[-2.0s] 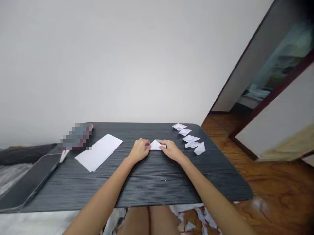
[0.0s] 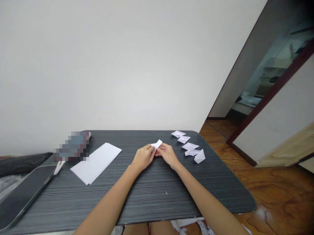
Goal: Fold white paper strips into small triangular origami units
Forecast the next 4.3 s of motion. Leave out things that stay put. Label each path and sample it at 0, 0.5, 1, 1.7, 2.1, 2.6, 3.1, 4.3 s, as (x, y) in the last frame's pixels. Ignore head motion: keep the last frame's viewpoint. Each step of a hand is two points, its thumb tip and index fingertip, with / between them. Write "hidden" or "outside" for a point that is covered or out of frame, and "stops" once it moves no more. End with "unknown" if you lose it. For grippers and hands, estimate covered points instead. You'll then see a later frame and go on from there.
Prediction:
left hand: (155, 151)/(155, 152) (154, 145)/(155, 145) (158, 147)/(158, 146) (156, 146)/(155, 148) (156, 147)/(158, 145) (153, 143)/(156, 141) (155, 146)/(156, 150) (155, 149)/(155, 148)
right hand: (155, 149)/(155, 147) (159, 143)/(157, 146) (163, 143)/(160, 145) (161, 146)/(158, 145) (164, 146)/(162, 145) (167, 145)/(165, 143) stops

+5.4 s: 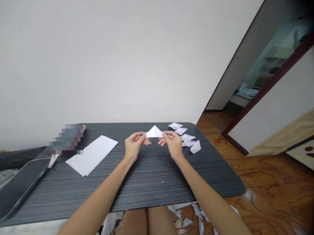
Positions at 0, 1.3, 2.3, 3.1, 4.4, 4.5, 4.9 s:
white folded origami paper: (155, 133) (155, 139) (156, 142) (156, 137) (153, 142) stops
left hand: (147, 136)/(145, 134) (149, 142)/(147, 144) (153, 148)/(154, 132) (151, 141)/(152, 143) (156, 146)/(157, 136) (156, 145)/(157, 136) (151, 140)/(153, 135)
right hand: (163, 134)/(163, 133) (162, 138)/(164, 140) (153, 141)/(150, 137) (165, 131)/(157, 136) (154, 143)/(154, 140) (155, 142)/(154, 140) (158, 140)/(154, 134)

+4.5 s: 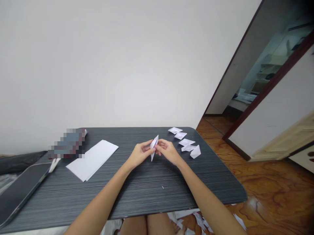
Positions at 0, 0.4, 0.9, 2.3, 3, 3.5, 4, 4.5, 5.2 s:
left hand: (156, 150)/(157, 141) (152, 145)/(154, 140) (151, 145)/(150, 144) (156, 149)/(155, 147) (155, 148)/(154, 147) (152, 146)/(154, 148) (152, 145)/(153, 148) (155, 147)/(154, 142) (155, 150)/(155, 142)
right hand: (155, 147)/(154, 145) (158, 144)/(155, 139) (156, 148)/(152, 146) (158, 147)/(154, 144) (164, 140)/(156, 140) (159, 144)/(156, 145) (156, 146)/(154, 151) (156, 146)/(157, 150) (159, 143)/(156, 142)

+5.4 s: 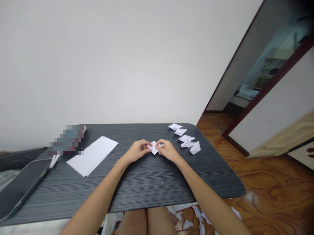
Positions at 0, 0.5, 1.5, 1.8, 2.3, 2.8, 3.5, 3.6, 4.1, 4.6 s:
right hand: (156, 147)/(156, 148) (158, 156)/(154, 151) (159, 147)/(160, 150) (159, 147)/(160, 150) (165, 152)/(159, 153) (156, 153)/(153, 147) (157, 145)/(155, 145) (158, 144)/(155, 143) (161, 146)/(156, 143) (160, 146)/(157, 145)

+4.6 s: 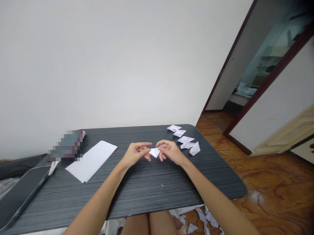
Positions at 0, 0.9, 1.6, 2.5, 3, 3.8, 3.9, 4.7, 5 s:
left hand: (151, 150)/(153, 146) (152, 153)/(153, 157) (153, 151)/(156, 156) (155, 152)/(155, 144) (151, 148)/(152, 142) (155, 151)/(154, 143) (156, 152)/(155, 147) (155, 150)/(156, 153) (154, 149)/(156, 151)
right hand: (159, 148)/(156, 147) (156, 150)/(152, 152) (157, 146)/(155, 149) (155, 149)/(151, 142) (157, 149)/(150, 144) (156, 147)/(155, 146) (156, 146)/(156, 147) (156, 150)/(155, 156) (156, 151)/(155, 155)

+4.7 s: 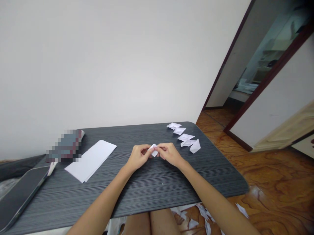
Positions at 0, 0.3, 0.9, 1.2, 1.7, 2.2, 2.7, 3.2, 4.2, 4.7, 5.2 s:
white folded origami paper: (154, 150) (153, 152) (154, 152) (155, 148) (155, 145) (154, 148) (154, 149) (153, 152) (163, 164) (179, 166) (177, 178)
left hand: (154, 148)/(155, 152) (153, 148)/(155, 150) (152, 147)/(153, 150) (151, 148)/(152, 145) (149, 148)/(150, 147) (152, 152)/(150, 151) (154, 151)/(154, 145) (152, 149)/(156, 145) (161, 162)/(164, 172) (170, 167)/(170, 165) (124, 161)/(127, 156)
right hand: (155, 148)/(155, 155) (155, 150)/(154, 153) (157, 147)/(157, 154) (160, 143)/(156, 145) (163, 146)/(158, 143) (162, 150)/(163, 152) (159, 150)/(161, 150) (156, 149)/(153, 150) (170, 162)/(167, 168) (196, 168)/(185, 164) (183, 183)/(173, 173)

